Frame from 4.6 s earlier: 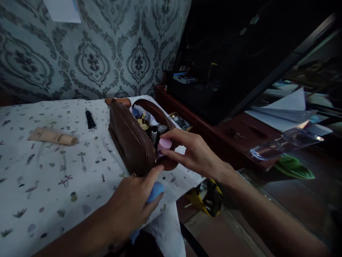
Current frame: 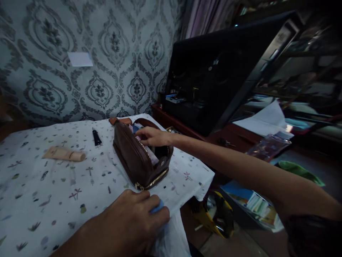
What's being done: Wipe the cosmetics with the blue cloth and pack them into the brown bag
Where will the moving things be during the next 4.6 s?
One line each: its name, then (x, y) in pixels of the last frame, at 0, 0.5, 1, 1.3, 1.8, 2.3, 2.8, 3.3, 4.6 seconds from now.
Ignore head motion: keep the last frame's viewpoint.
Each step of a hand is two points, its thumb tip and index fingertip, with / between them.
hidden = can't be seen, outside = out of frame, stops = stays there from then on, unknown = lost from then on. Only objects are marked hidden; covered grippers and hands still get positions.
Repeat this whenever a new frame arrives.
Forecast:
blue cloth: (157, 207) (157, 205) (135, 168) (135, 172) (137, 171) (138, 169) stops
left hand: (149, 221)/(159, 220) (144, 212)/(160, 209) (130, 164)/(143, 153) (131, 168)/(144, 153) (129, 170)/(145, 152) (130, 168)/(146, 150) (131, 168)/(145, 152) (132, 168)/(146, 150) (131, 166)/(147, 149)
right hand: (140, 144)/(136, 145) (141, 136)/(137, 132) (147, 139)/(144, 136) (148, 143)/(145, 140) (148, 158)/(148, 164) (146, 153)/(140, 156) (148, 153)/(145, 155) (148, 153)/(148, 154) (149, 150)/(151, 156)

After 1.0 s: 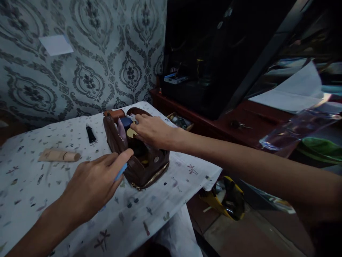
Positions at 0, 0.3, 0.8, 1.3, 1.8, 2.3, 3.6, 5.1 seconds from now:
blue cloth: (121, 171) (120, 177) (122, 176) (122, 173) (121, 175) (120, 174) (119, 174) (105, 175)
left hand: (115, 167)/(131, 152) (117, 171)/(130, 153) (117, 172)/(132, 151) (117, 171)/(132, 149) (117, 172)/(131, 151) (118, 171)/(132, 148) (117, 169)/(133, 148) (107, 171)/(111, 147)
right hand: (137, 133)/(135, 130) (140, 138)/(136, 134) (140, 155)/(142, 162) (137, 149)/(132, 153) (140, 149)/(138, 152) (140, 149)/(141, 150) (141, 146)/(144, 152) unknown

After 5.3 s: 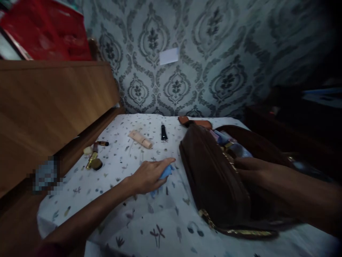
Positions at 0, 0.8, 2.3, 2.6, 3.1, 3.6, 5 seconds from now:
blue cloth: (165, 173) (133, 166) (96, 151) (107, 153) (90, 162) (100, 173) (143, 177)
dark round jar with gold lid: (96, 164) (96, 164) (96, 164) (96, 164) (96, 164) hidden (145, 174)
left hand: (164, 174)/(173, 160) (132, 160)/(136, 155) (99, 147)/(100, 142) (112, 154)/(113, 146) (98, 153)/(99, 153) (107, 175)/(106, 169) (157, 163)/(154, 160)

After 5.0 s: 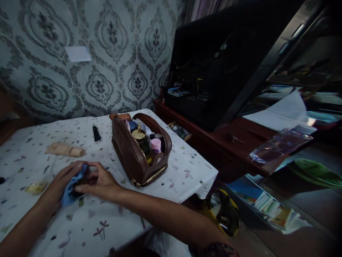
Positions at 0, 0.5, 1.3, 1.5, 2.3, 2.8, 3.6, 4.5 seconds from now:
blue cloth: (73, 186) (81, 184) (82, 186) (81, 186) (83, 181) (79, 182) (98, 177) (114, 171)
dark round jar with gold lid: (83, 183) (86, 173) (89, 171) (87, 171) (95, 164) (96, 167) (113, 167) (142, 140)
left hand: (85, 163)/(87, 163) (90, 173)/(89, 162) (82, 161)/(91, 167) (80, 159)/(90, 164) (80, 155)/(93, 161) (76, 154)/(88, 166) (108, 146)/(119, 141) (120, 157)/(132, 145)
right hand: (70, 194)/(83, 164) (88, 170)/(93, 164) (89, 164)/(89, 167) (89, 165)/(90, 165) (86, 173)/(90, 157) (86, 178)/(88, 162) (100, 183)/(104, 157) (142, 146)/(139, 137)

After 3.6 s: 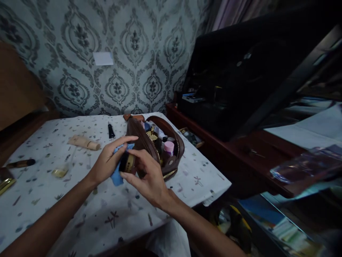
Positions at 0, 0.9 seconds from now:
blue cloth: (118, 169) (131, 166)
dark round jar with gold lid: (128, 163) (156, 140)
left hand: (129, 143)/(137, 140) (136, 154)/(148, 144)
right hand: (120, 174)/(125, 152) (156, 147)/(153, 138)

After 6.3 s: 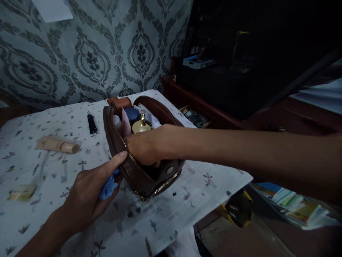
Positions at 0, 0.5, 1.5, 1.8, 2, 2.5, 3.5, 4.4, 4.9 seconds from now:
blue cloth: (109, 186) (109, 186) (101, 185) (88, 182) (80, 183) (76, 180) (12, 183) (10, 184) (22, 193)
left hand: (114, 179)/(123, 153) (115, 178)/(124, 153) (95, 186)/(103, 173) (85, 186)/(90, 173) (74, 185)/(86, 168) (68, 179)/(78, 165) (4, 182)/(3, 181) (2, 176)/(7, 172) unknown

